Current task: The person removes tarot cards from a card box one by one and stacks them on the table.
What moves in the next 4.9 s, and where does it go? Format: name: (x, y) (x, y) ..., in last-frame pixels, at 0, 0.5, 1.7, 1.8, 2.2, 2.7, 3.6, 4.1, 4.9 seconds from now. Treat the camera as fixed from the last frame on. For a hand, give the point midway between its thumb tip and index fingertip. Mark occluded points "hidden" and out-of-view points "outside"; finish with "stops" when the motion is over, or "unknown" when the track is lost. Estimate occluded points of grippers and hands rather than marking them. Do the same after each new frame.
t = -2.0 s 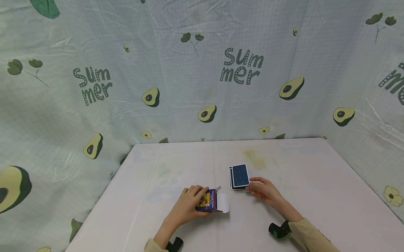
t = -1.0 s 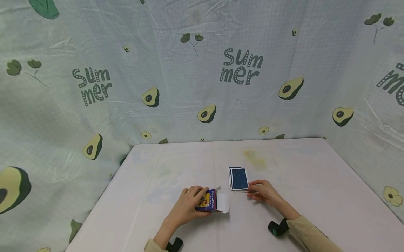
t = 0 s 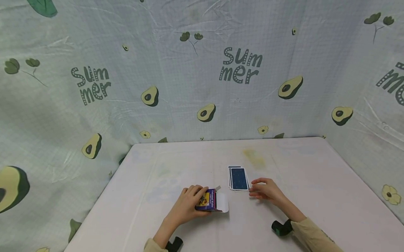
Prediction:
purple and yellow tarot card box: (208, 200) (208, 199) (213, 196) (213, 196) (214, 195) (216, 197) (218, 198) (217, 198) (215, 198)
left hand: (207, 201) (207, 200) (212, 197) (213, 196) (213, 196) (216, 197) stops
right hand: (249, 185) (248, 186) (234, 191) (233, 191) (233, 188) (227, 194) (225, 197) (226, 196) (231, 192)

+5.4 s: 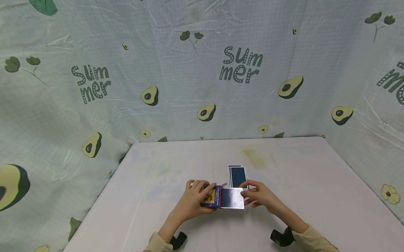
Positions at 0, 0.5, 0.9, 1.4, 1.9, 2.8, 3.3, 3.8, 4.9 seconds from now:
blue-backed tarot card with white border: (232, 198) (234, 198) (236, 198) (240, 196) (243, 191) (244, 184) (244, 176) (243, 177) (240, 174)
right hand: (237, 191) (242, 190) (247, 189) (251, 188) (254, 184) (257, 179) (257, 176) (254, 177) (246, 180)

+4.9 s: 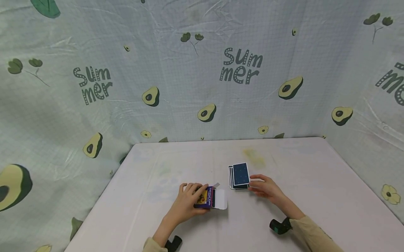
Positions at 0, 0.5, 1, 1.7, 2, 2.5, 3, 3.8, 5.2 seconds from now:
purple and yellow tarot card box: (205, 197) (205, 198) (205, 198) (205, 197) (205, 197) (206, 197) (206, 197) (210, 196) (214, 198)
left hand: (207, 197) (207, 198) (207, 198) (207, 198) (207, 198) (207, 197) (208, 197) (211, 196) (215, 198)
right hand: (247, 180) (246, 183) (246, 185) (250, 185) (250, 185) (249, 188) (243, 189) (236, 191) (224, 198)

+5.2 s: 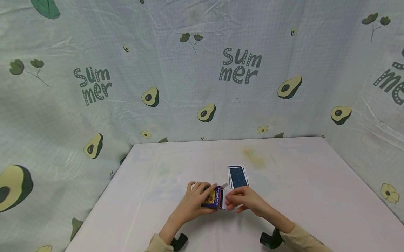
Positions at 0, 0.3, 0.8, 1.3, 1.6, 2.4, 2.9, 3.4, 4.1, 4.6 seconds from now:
blue-backed tarot card with white border: hidden hidden (225, 199) (227, 199) (227, 200) (228, 200) (229, 200) (231, 201) (234, 202) (235, 201)
right hand: (223, 198) (222, 198) (222, 198) (223, 198) (225, 198) (228, 194) (231, 193) (237, 192) (243, 192) (246, 191)

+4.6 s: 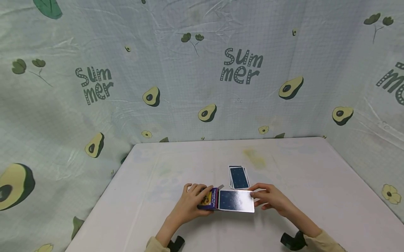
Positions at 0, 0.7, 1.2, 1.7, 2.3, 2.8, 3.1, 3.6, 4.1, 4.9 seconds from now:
blue-backed tarot card with white border: (236, 201) (240, 197) (242, 193) (244, 189) (244, 184) (241, 180) (240, 176) stops
right hand: (246, 191) (251, 188) (253, 186) (256, 185) (256, 184) (250, 183) (247, 182) (245, 182) (245, 186) (246, 186)

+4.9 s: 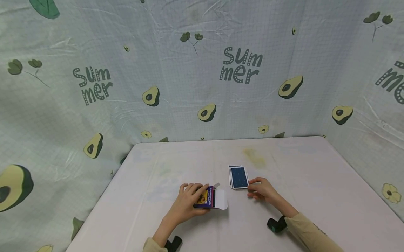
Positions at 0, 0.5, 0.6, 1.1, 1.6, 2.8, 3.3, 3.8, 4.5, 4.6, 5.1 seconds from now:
purple and yellow tarot card box: (205, 198) (204, 198) (204, 198) (205, 197) (208, 198) (213, 198) stops
right hand: (245, 186) (246, 187) (246, 187) (244, 188) (237, 191) (225, 193) (223, 195) (223, 196) (224, 197) stops

